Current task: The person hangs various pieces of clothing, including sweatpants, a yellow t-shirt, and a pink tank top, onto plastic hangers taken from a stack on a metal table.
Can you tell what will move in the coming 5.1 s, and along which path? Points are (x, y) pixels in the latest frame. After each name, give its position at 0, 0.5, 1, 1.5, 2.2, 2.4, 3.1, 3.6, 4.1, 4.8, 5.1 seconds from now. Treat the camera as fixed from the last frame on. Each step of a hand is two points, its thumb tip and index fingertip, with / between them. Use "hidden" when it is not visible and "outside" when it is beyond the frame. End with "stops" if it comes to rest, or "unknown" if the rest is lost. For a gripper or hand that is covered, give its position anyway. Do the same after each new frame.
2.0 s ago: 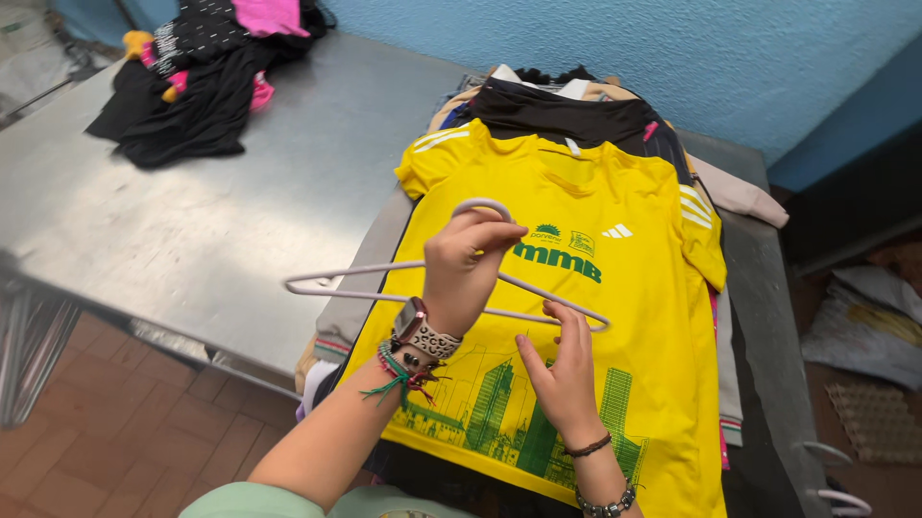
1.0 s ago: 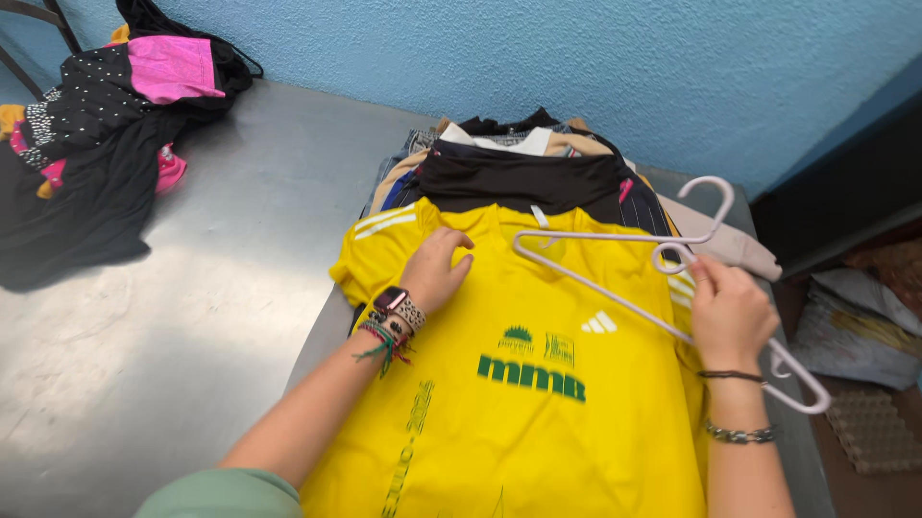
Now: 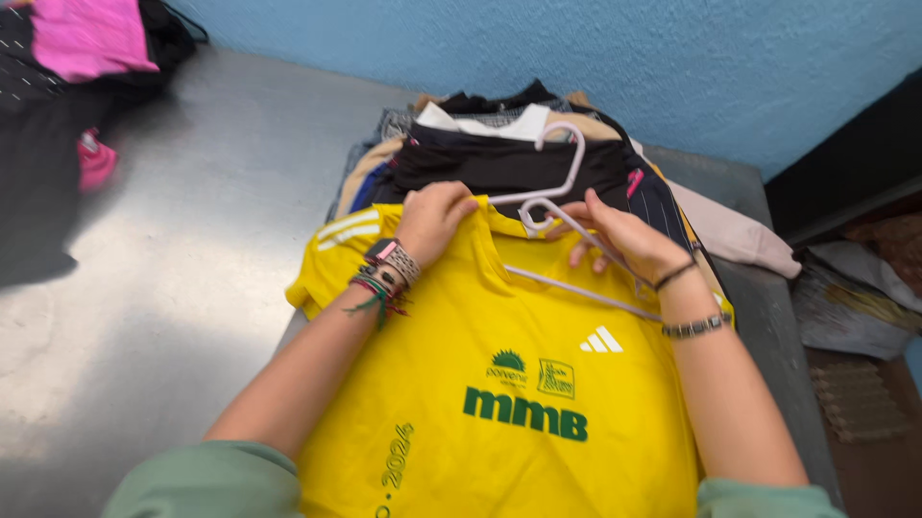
lilac plastic hanger: (547, 230) (518, 204) (524, 214) (545, 242) (719, 479) outside outside outside outside outside outside
yellow t-shirt: (504, 374) (510, 376) (516, 378) (510, 411) outside outside outside outside outside outside outside
left hand: (477, 198)/(474, 202) (444, 188)/(446, 194) (445, 204)/(445, 207) (455, 232)/(454, 230) (419, 389)/(396, 372) (471, 429)/(442, 407) outside outside outside outside outside
right hand: (586, 190)/(553, 212) (626, 239)/(617, 246) (710, 227)/(690, 273) (594, 257)/(607, 278) (743, 469)/(722, 452) outside outside outside outside outside outside

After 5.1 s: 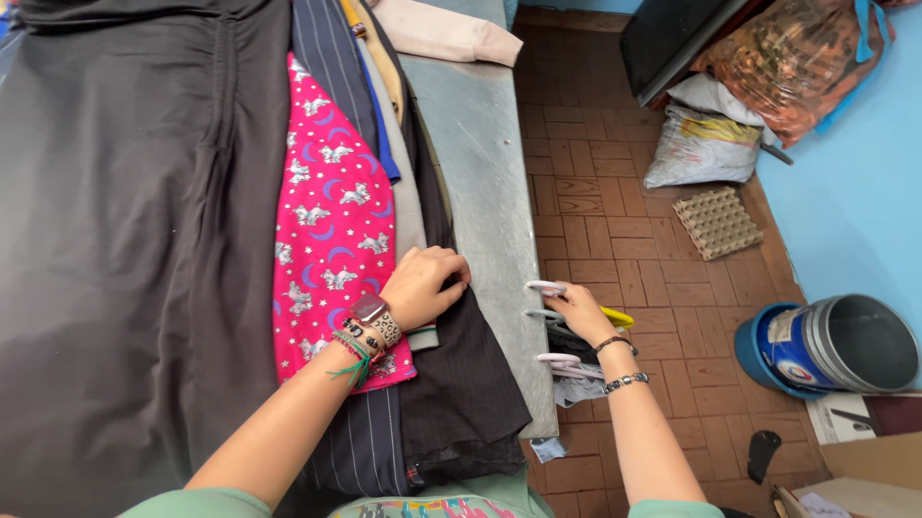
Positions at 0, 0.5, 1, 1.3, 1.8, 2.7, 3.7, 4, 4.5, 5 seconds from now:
yellow t-shirt: (615, 317) (617, 311) (580, 340) (556, 358) stops
black sweatpants: (144, 259) (144, 259) (144, 259) (144, 259) (173, 270) (350, 144) stops
left hand: (465, 288)/(462, 283) (463, 290)/(460, 284) (350, 295)/(359, 285) (165, 356)/(191, 329) outside outside outside outside outside outside
right hand: (541, 300)/(541, 300) (544, 299)/(544, 285) (516, 273)/(507, 256) (360, 333)/(350, 326) (231, 383)/(237, 329) (241, 491)/(238, 464) outside outside outside outside

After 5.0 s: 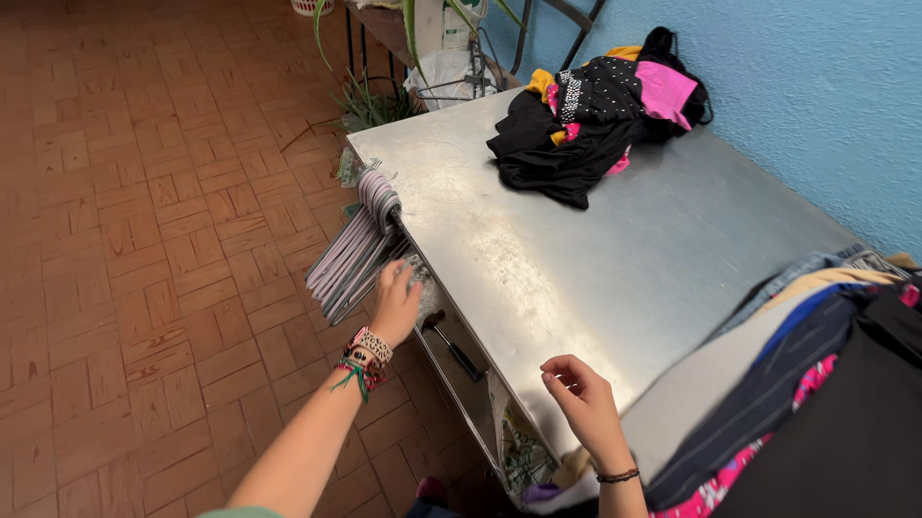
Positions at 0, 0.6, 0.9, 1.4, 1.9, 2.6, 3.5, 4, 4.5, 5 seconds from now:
black sweatpants: (850, 439) (850, 439) (850, 439) (850, 439) (850, 439) (730, 504) outside stops
gray plastic hanger: (389, 295) outside outside outside outside outside outside outside outside outside
left hand: (415, 280)/(411, 265) (536, 501)/(534, 431) outside outside outside/(782, 485) outside outside outside outside (888, 477)/(896, 467)
right hand: (548, 377)/(542, 378) outside outside outside outside outside outside outside outside outside

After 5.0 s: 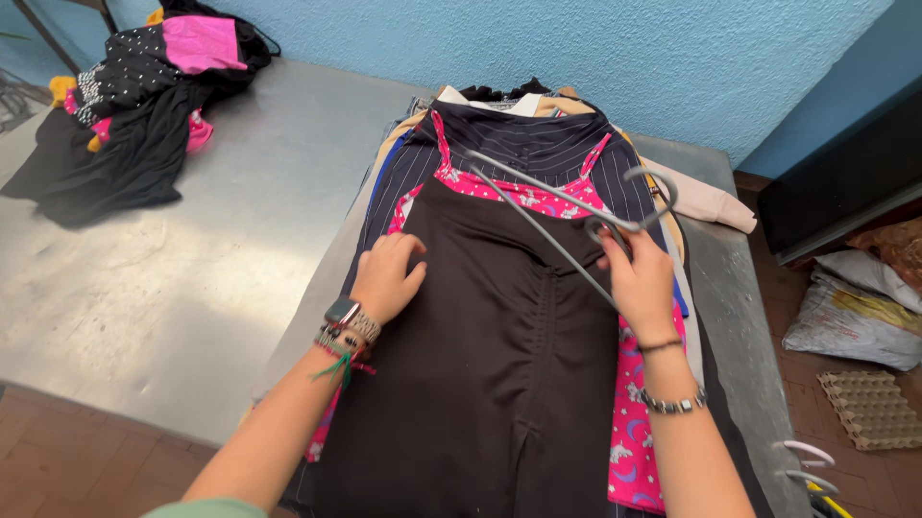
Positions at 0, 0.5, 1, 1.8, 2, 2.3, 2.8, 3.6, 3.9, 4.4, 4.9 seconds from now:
black sweatpants: (483, 360) (483, 360) (500, 356) (499, 355) (504, 349) (505, 346) (506, 342) (502, 345) (498, 356) (499, 380) (563, 454)
gray plastic hanger: (591, 230) (478, 135) (509, 149) (524, 164) (537, 168) (537, 177) (529, 188) (540, 182) (555, 195) (583, 232) (732, 407)
left hand: (421, 267)/(421, 256) (453, 215)/(452, 199) (446, 212)/(446, 200) (418, 198)/(419, 191) (411, 194)/(408, 185) (408, 186)/(410, 176) (411, 181)/(408, 171) (428, 180)/(420, 149) (421, 183)/(414, 188) (430, 205)/(427, 217) (578, 314)/(568, 316)
right hand: (606, 239)/(600, 235) (495, 138)/(489, 138) (519, 152)/(512, 150) (537, 167)/(529, 166) (546, 170)/(536, 169) (548, 184)/(537, 184) (535, 195)/(528, 197) (551, 189)/(539, 190) (575, 202)/(560, 190) (688, 309)/(675, 298) (737, 421)/(725, 405)

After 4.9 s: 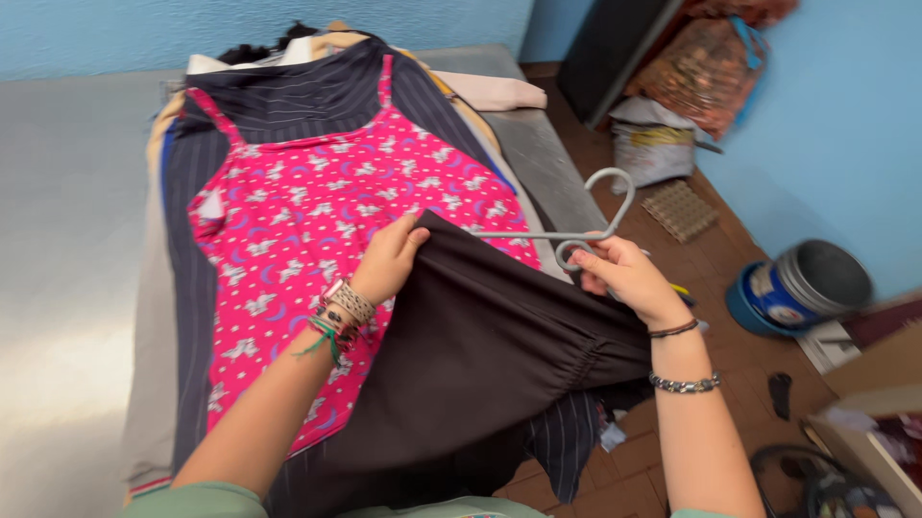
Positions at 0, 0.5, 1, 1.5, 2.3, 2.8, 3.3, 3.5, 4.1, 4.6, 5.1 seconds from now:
black sweatpants: (483, 360) (570, 411) (670, 487) (814, 499) (775, 321) (650, 255) (629, 254) (622, 256) (650, 237) (649, 260) (665, 258)
gray plastic hanger: (569, 248) (717, 360) (873, 468) outside (798, 267) (687, 227) (647, 222) (636, 222) (629, 222) (639, 220) (641, 235)
left hand: (425, 231)/(419, 238) (512, 281)/(506, 283) (535, 281)/(532, 285) (568, 235)/(564, 238) (568, 225)/(562, 224) (568, 227)/(561, 223) (567, 226)/(563, 223) (569, 225)/(563, 222) (568, 226)/(562, 221) (580, 249)/(575, 240) (545, 270)/(545, 263)
right hand: (575, 257)/(565, 249) (723, 364)/(706, 371) (889, 478)/(864, 484) outside (802, 276)/(797, 273) (683, 236)/(677, 228) (629, 242)/(624, 233) (620, 240)/(614, 233) (613, 242)/(608, 238) (640, 226)/(621, 217) (578, 224)/(567, 224)

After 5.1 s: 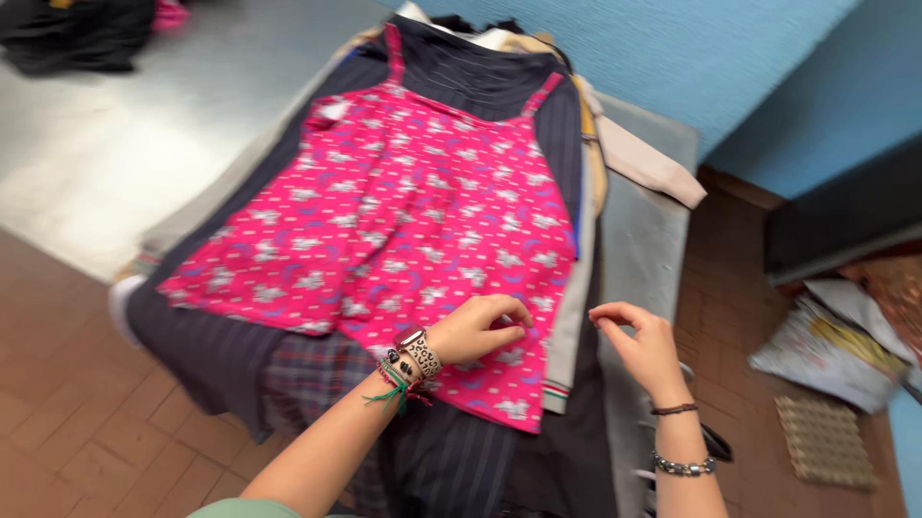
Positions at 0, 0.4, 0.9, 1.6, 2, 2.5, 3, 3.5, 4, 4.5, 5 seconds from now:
dark gray plastic hanger: hidden hidden hidden hidden outside outside outside outside (190, 218) (504, 232) (528, 271)
left hand: (521, 333)/(529, 328) (338, 303)/(349, 295) (84, 267)/(94, 261) outside outside outside outside (31, 137)/(14, 100) (177, 184)/(175, 148) (301, 201)/(290, 183) (281, 190)/(267, 193)
right hand: (604, 323)/(591, 314) (423, 297)/(407, 291) (185, 255)/(166, 248) (18, 225)/(10, 219) (41, 225)/(33, 220) (41, 227)/(30, 223) (29, 227)/(21, 222) (46, 219)/(54, 206) (230, 215)/(236, 215) (525, 235)/(517, 238) (548, 273)/(543, 279)

